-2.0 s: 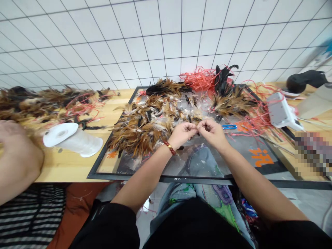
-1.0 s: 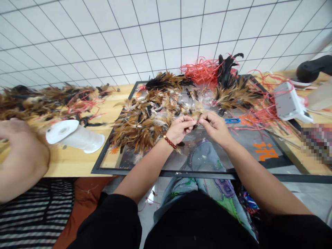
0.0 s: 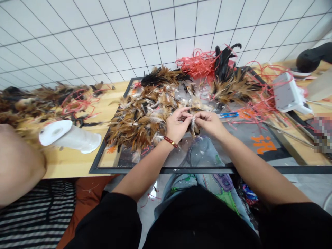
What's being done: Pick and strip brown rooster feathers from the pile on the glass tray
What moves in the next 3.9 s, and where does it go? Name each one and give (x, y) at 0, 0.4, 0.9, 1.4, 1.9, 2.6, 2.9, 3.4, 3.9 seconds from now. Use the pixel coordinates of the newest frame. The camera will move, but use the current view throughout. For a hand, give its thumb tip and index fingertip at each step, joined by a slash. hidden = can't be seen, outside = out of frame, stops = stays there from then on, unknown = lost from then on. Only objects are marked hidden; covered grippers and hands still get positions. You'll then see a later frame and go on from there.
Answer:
bunch of long brown feathers: (194, 124) (193, 119) (192, 103) (202, 106) (235, 88) (234, 90) (234, 90) hidden hidden
small bunch of fluffy tan feathers: hidden hidden hidden hidden hidden hidden hidden (192, 106) (180, 107)
left hand: (192, 117)/(190, 109) (192, 119)/(187, 110) (185, 112)/(181, 111) (197, 119)/(192, 114) (195, 119)/(192, 116) (184, 110)/(182, 109) (184, 111)/(182, 109) (194, 114)/(191, 113) (188, 111)/(188, 113)
right hand: (192, 119)/(193, 122) (202, 112)/(199, 114) (203, 109)/(204, 102) (193, 115)/(195, 116) (215, 96)/(219, 96) (206, 107)/(204, 105) (198, 109)/(202, 111) (190, 109)/(195, 114) (195, 107)/(199, 113)

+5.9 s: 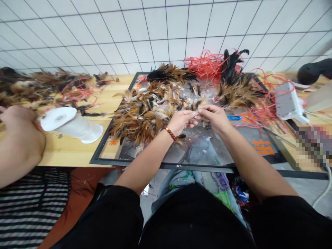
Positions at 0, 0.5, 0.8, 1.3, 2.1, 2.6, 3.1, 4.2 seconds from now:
small bunch of fluffy tan feathers: (196, 107) (183, 102) (184, 102) (195, 108) (190, 105) (189, 105) (196, 108) (187, 103)
left hand: (199, 113)/(199, 116) (187, 105)/(188, 107) (188, 107)/(189, 108) (197, 114)/(197, 115) (193, 108)/(193, 112) (193, 108)/(192, 112) (198, 112)/(196, 115) (192, 107)/(192, 109)
right hand: (197, 111)/(199, 112) (201, 119)/(202, 120) (205, 108)/(208, 111) (194, 113)/(196, 114) (199, 111)/(200, 110) (202, 109)/(205, 111) (196, 114)/(199, 114) (207, 107)/(207, 105)

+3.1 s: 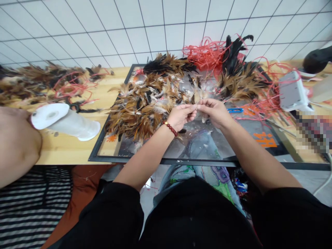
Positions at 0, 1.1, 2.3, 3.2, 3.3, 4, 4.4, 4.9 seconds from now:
small bunch of fluffy tan feathers: (196, 101) (187, 96) (194, 98) (192, 97) (193, 99) (202, 99) (202, 99) (196, 99)
left hand: (199, 105)/(196, 108) (192, 100)/(192, 102) (192, 101)/(193, 101) (191, 99)/(192, 102) (193, 100)/(192, 103) (203, 109)/(203, 115) (203, 110)/(202, 112) (195, 104)/(195, 106)
right hand: (196, 107)/(199, 108) (207, 100)/(207, 97) (197, 108)/(201, 95) (195, 108)/(194, 109) (195, 108)/(194, 110) (201, 103)/(205, 108) (199, 103)/(198, 104) (194, 110)/(199, 90)

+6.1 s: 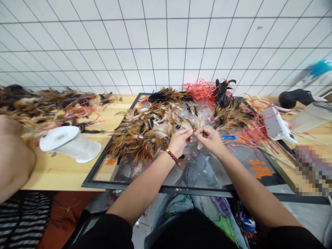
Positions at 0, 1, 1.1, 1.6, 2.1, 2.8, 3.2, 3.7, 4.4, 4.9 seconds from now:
small bunch of fluffy tan feathers: (190, 125) (198, 128) (198, 127) (184, 123) (191, 126) (183, 122) (180, 120) (180, 121) (195, 126) (196, 126)
left hand: (196, 130)/(194, 132) (203, 139)/(198, 143) (202, 137)/(199, 141) (189, 126)/(187, 128) (195, 131)/(192, 134) (188, 126)/(187, 129) (184, 126)/(185, 128) (186, 126)/(186, 128) (196, 133)/(194, 136) (195, 132)/(193, 135)
right hand: (194, 133)/(196, 136) (196, 135)/(199, 139) (198, 132)/(199, 136) (199, 134)/(200, 137) (201, 132)/(197, 131) (208, 127)/(206, 126) (210, 127)/(209, 120) (203, 138)/(205, 140) (202, 127)/(204, 129) (195, 135)/(196, 134)

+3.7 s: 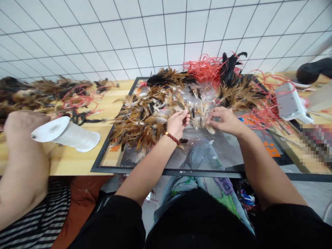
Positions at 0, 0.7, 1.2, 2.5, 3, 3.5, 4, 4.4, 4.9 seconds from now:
small bunch of fluffy tan feathers: (182, 104) (198, 110) (199, 109) (195, 109) (192, 108) (189, 105) (197, 108) (205, 114) (202, 110)
left hand: (188, 111)/(188, 113) (199, 117)/(196, 120) (198, 116)/(196, 120) (199, 117)/(197, 121) (196, 116)/(193, 121) (192, 112)/(192, 115) (199, 116)/(197, 119) (206, 125)/(203, 128) (205, 121)/(203, 126)
right hand: (206, 122)/(208, 124) (206, 109)/(208, 112) (198, 118)/(199, 118) (199, 120)/(198, 120) (207, 117)/(201, 117) (205, 111)/(207, 113) (196, 117)/(199, 117) (204, 121)/(203, 125) (201, 117)/(206, 121)

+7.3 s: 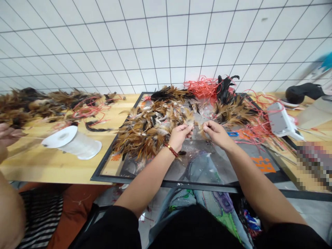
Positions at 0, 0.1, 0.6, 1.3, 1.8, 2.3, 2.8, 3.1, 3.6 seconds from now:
small bunch of fluffy tan feathers: (187, 117) (189, 118) (190, 118) (193, 125) (178, 115) (188, 120) (188, 120) (179, 117) (178, 117)
left hand: (194, 126)/(193, 128) (196, 128)/(195, 130) (195, 126)/(195, 128) (200, 134)/(199, 137) (188, 121)/(188, 123) (197, 128)/(195, 131) (197, 128)/(195, 131) (190, 124)/(190, 127) (188, 124)/(189, 126)
right hand: (202, 126)/(204, 130) (202, 127)/(204, 130) (199, 127)/(198, 125) (198, 128)/(199, 130) (193, 139)/(195, 140) (197, 128)/(198, 127) (195, 130)/(195, 125) (194, 136)/(195, 134) (198, 135)/(200, 135)

